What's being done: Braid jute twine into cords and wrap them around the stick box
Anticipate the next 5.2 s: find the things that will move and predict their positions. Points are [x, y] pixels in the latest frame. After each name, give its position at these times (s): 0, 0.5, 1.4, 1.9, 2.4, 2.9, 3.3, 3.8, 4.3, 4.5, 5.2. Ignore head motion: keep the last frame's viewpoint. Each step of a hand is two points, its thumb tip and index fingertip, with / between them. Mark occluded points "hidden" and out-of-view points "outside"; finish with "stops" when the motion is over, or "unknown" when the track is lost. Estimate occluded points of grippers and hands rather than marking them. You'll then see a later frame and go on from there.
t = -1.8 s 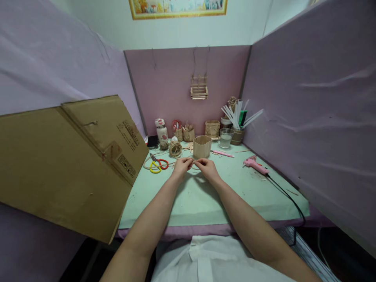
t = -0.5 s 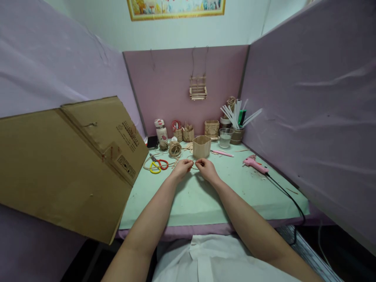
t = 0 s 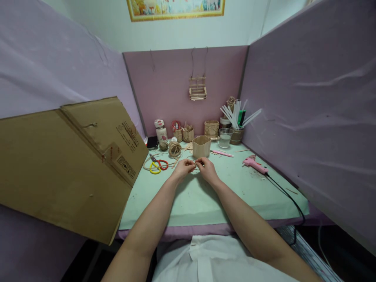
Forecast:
left hand: [198, 165]/[194, 165] [198, 164]/[193, 163] [195, 162]/[193, 156] [197, 161]/[194, 155] [195, 160]/[192, 153] [198, 162]/[195, 156] [195, 162]/[193, 161] [196, 161]/[191, 159] [196, 161]/[192, 159] [197, 162]/[193, 161] [198, 161]/[196, 161]

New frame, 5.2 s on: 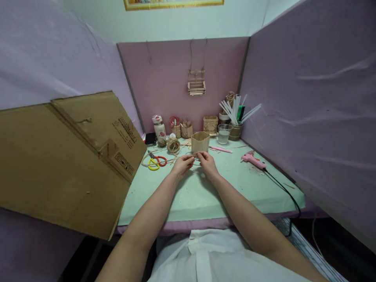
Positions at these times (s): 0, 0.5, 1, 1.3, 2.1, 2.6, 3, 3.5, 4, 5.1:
right hand: [198, 153]/[196, 155] [196, 159]/[195, 161] [196, 157]/[193, 155] [197, 156]/[196, 158] [199, 155]/[199, 156] [199, 155]/[200, 154] [198, 155]/[200, 154] [198, 157]/[196, 158] [198, 157]/[197, 158] [194, 160]/[194, 162]

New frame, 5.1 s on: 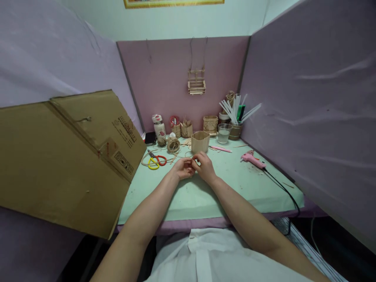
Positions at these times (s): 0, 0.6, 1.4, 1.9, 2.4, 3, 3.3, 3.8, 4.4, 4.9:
jute twine cord: [192, 160] [195, 158] [202, 157] [200, 158] [197, 158] [198, 159] [200, 158] [196, 157] [202, 160] [196, 158]
left hand: [194, 159]/[193, 160] [196, 156]/[196, 158] [201, 164]/[203, 166] [200, 161]/[198, 160] [199, 159]/[195, 159] [200, 160]/[197, 161] [200, 161]/[199, 160] [195, 157]/[196, 158] [202, 161]/[203, 162] [196, 158]/[197, 158]
right hand: [194, 160]/[193, 161] [197, 155]/[197, 157] [211, 147]/[211, 151] [202, 152]/[203, 155] [198, 156]/[199, 158] [198, 156]/[197, 159] [201, 155]/[199, 157] [200, 157]/[198, 156] [202, 152]/[203, 156] [198, 158]/[196, 157]

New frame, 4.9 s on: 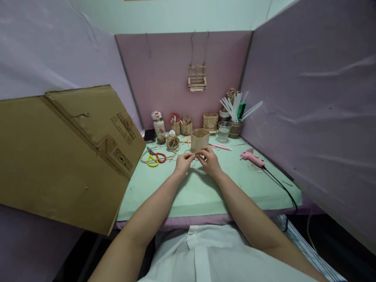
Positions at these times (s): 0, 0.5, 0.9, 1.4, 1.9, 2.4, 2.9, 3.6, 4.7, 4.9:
left hand: [196, 155]/[197, 156] [199, 158]/[200, 157] [201, 159]/[201, 158] [198, 156]/[198, 157] [196, 155]/[197, 155] [197, 155]/[198, 156] [198, 155]/[196, 158] [203, 161]/[201, 165] [202, 158]/[204, 159] [203, 159]/[204, 159]

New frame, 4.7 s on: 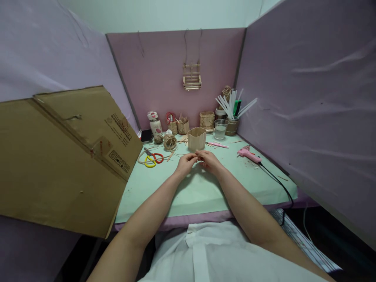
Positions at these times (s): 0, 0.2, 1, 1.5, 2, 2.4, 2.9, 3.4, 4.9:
left hand: [199, 157]/[200, 158] [200, 157]/[201, 158] [196, 161]/[198, 160] [193, 152]/[191, 155] [193, 152]/[190, 156] [185, 150]/[185, 153] [185, 150]/[184, 151] [185, 151]/[184, 150] [195, 158]/[193, 161]
right hand: [197, 149]/[197, 154] [196, 151]/[198, 154] [196, 153]/[195, 152] [192, 155]/[194, 155] [194, 153]/[196, 156] [215, 143]/[214, 146] [233, 137]/[227, 146] [265, 130]/[278, 115] [191, 154]/[189, 157]

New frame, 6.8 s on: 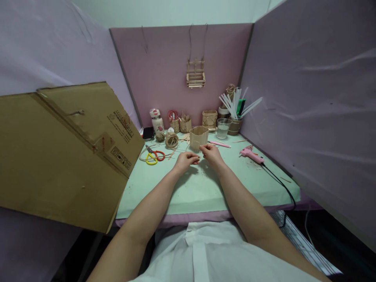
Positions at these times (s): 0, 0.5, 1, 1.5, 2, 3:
left hand: [201, 157]/[199, 157] [194, 152]/[193, 153] [194, 154]/[194, 154] [196, 156]/[197, 155] [196, 153]/[195, 155] [195, 151]/[193, 151]
right hand: [199, 146]/[201, 150] [198, 150]/[195, 146] [195, 150]/[195, 152] [195, 151]/[196, 153] [194, 150]/[195, 153] [195, 150]/[193, 152]

